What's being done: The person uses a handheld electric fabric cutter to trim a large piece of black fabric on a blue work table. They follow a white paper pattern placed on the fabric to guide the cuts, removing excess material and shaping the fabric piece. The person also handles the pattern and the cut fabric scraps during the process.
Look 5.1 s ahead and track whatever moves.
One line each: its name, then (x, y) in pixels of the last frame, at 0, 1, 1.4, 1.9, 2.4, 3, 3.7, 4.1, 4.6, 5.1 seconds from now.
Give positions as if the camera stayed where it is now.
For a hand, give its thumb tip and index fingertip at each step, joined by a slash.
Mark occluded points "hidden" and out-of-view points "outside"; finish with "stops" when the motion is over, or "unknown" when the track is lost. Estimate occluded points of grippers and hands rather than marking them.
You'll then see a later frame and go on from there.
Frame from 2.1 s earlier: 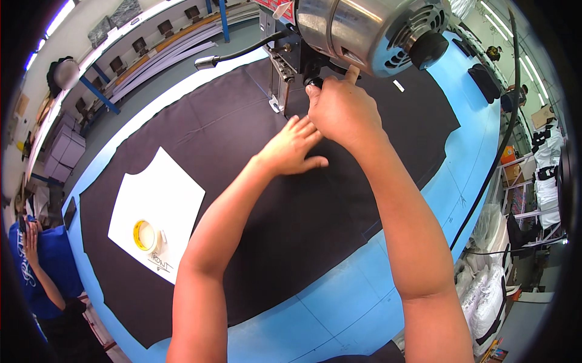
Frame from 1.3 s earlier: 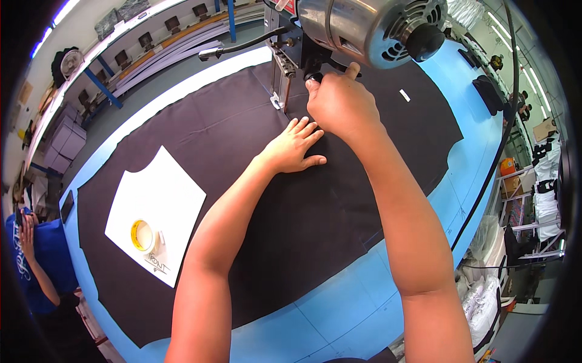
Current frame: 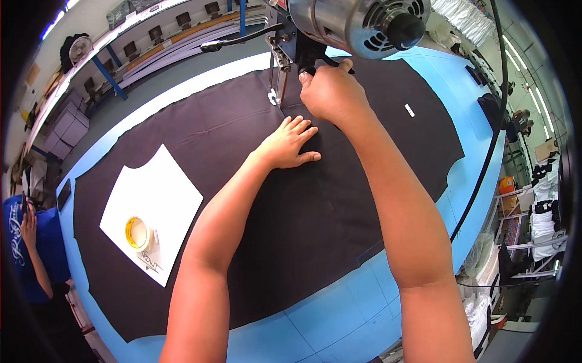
electric fabric cutter: (323, 27) (305, 22) (301, 22) (295, 19) (288, 17) (284, 18) (273, 23) (268, 22) (267, 20) (257, 4)
left hand: (318, 156)/(316, 126) (318, 153)/(315, 124) (310, 135)/(302, 109) (309, 135)/(301, 110) (304, 118)/(293, 94) stops
right hand: (305, 77)/(321, 81) (296, 66)/(311, 75) (291, 61)/(310, 69) (288, 54)/(305, 61) (286, 67)/(295, 61) (287, 66)/(294, 56) (276, 41)/(294, 60) (275, 38)/(291, 57) (270, 34)/(288, 49) (257, 38)/(272, 37)

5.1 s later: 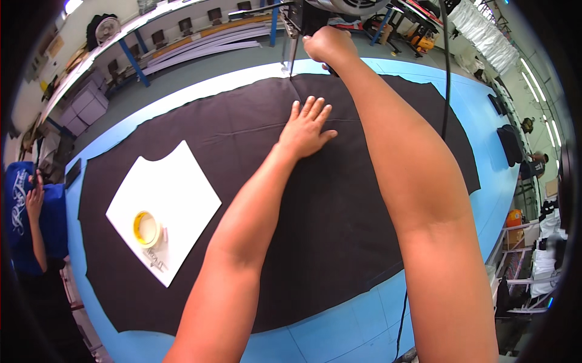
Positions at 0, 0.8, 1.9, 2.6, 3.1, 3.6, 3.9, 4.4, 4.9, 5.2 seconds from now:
electric fabric cutter: (314, 13) outside stops
black fabric stack with size label: (356, 177) (356, 177) (356, 177) (356, 177) (410, 155) (418, 158) (419, 159) (423, 170) (442, 165) (441, 160)
black power cord: (448, 86) (443, 341) (411, 359) outside outside (365, 242) stops
left hand: (340, 137)/(332, 110) outside outside outside outside/(398, 359) (409, 340)/(400, 331) (388, 298)/(380, 295) (357, 242)/(333, 244) (404, 202)/(385, 193) (403, 192)/(384, 185)
right hand: (310, 48)/(325, 50) (423, 359)/(424, 356) (430, 353)/(430, 339) (473, 238)/(468, 234) (458, 178)/(452, 187) (461, 179)/(454, 183) (462, 181)/(455, 182) (474, 178)/(469, 178) (485, 178)/(480, 178) (485, 174)/(480, 174)

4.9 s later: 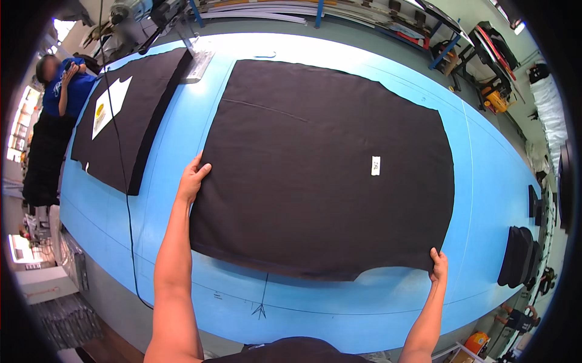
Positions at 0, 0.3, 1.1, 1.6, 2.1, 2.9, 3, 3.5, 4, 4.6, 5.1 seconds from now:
electric fabric cutter: (153, 20) (153, 20) (153, 20) (153, 20) (160, 9) (157, 22) (146, 32) (105, 107) (93, 221) (144, 307) (381, 306)
black fabric stack with size label: (323, 168) (338, 167) (338, 168) (358, 159) stops
black power cord: (133, 254) (133, 254) (133, 254) (133, 254) (133, 254) (133, 254) (133, 254) (186, 296) (190, 283) (237, 318) (293, 344)
left hand: (211, 164)/(208, 150) (220, 157)/(216, 143) (240, 207)/(219, 182) (117, 194)/(113, 185) (128, 221)/(124, 215) (133, 219)/(125, 211) (143, 232)/(133, 218) (163, 317)/(166, 313) (185, 328)/(188, 323) (211, 342)/(213, 335) (257, 349)/(261, 339)
right hand: (433, 248)/(429, 246) (439, 244)/(435, 241) (359, 253)/(383, 226) (257, 233)/(286, 205) (168, 26)/(180, 28) (172, 56)/(184, 49) (164, 67)/(175, 63) (137, 141)/(146, 143) (134, 240)/(144, 245) (193, 311)/(204, 296) (366, 316)/(373, 299)

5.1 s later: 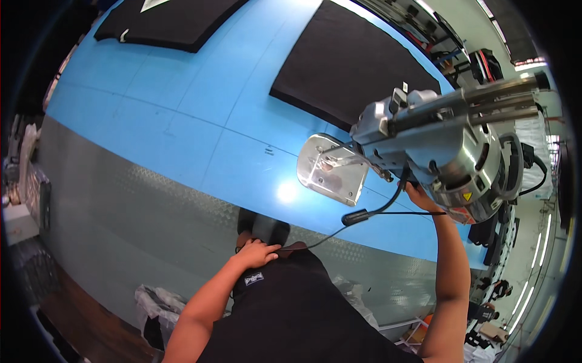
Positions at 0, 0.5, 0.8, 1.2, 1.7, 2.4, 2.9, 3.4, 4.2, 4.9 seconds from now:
electric fabric cutter: (427, 154) (434, 192) (435, 205) (443, 204) (449, 196) (442, 193) (440, 196) (438, 190) (446, 176) (445, 170)
black fabric stack with size label: (350, 68) (350, 68) (350, 68) (398, 88) (407, 87) (396, 97) (390, 98) (391, 104) (413, 134) (410, 134)
black power cord: (323, 240) (392, 230) (415, 235) stops
left hand: (276, 256)/(278, 246) (289, 231)/(284, 227) (321, 151)/(313, 157) (325, 119)/(319, 127) (329, 127)/(327, 130) (322, 136)/(318, 138) (317, 130)/(315, 133) (317, 138)/(314, 138) (340, 178)/(353, 164) (336, 169)/(354, 163)
right hand: (405, 186)/(408, 171) (410, 213)/(416, 204) (406, 227)/(413, 221) (407, 221)/(414, 217) (411, 215)/(418, 210) (403, 214)/(410, 205) (401, 215)/(409, 206) (397, 213)/(406, 204) (415, 199)/(420, 192) (416, 192)/(420, 186)

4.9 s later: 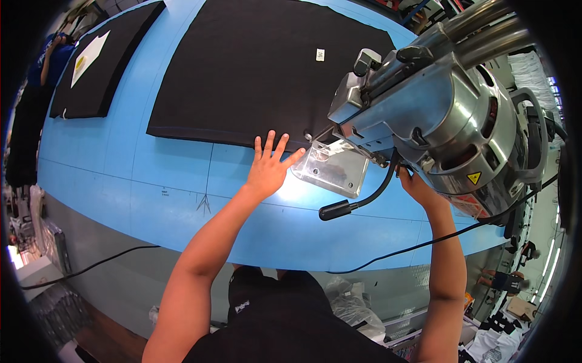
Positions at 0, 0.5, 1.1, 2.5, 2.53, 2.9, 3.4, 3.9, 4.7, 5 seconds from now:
black fabric stack with size label: (268, 71) (269, 69) (274, 71) (275, 74) (275, 74) (277, 74) (277, 71) (279, 71) (283, 70) (284, 69)
left hand: (284, 165)/(304, 150) (285, 166)/(304, 152) (286, 167)/(304, 151) (286, 171)/(300, 149) (286, 171)/(300, 149) (288, 172)/(302, 150) (281, 171)/(292, 147) (281, 171)/(290, 144) unknown
right hand: (403, 167)/(408, 157) (411, 158)/(410, 144) (419, 149)/(415, 138) (421, 149)/(416, 138) (421, 149)/(416, 138) (418, 152)/(415, 141) (414, 156)/(412, 143) (409, 158)/(408, 144) stops

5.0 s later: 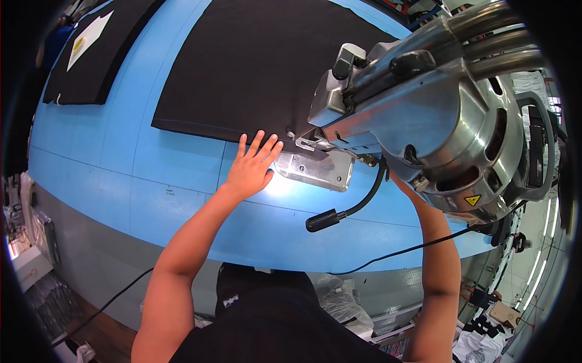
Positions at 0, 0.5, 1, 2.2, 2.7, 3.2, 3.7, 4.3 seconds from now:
electric fabric cutter: (432, 132) (435, 130) (432, 123) (432, 122) (430, 123) (419, 128) (420, 130) (426, 142)
left hand: (270, 171)/(279, 145) (267, 169)/(275, 142) (311, 191)/(321, 177) (336, 171)/(343, 157) (339, 176)/(344, 162) (347, 170)/(350, 161) (347, 171)/(350, 162) (331, 168)/(337, 160)
right hand: (390, 162)/(390, 146) (394, 157)/(392, 142) (395, 157)/(393, 141) (394, 157)/(392, 141) (400, 151)/(393, 141) (392, 155)/(386, 146) (390, 152)/(381, 143) (395, 159)/(387, 147)

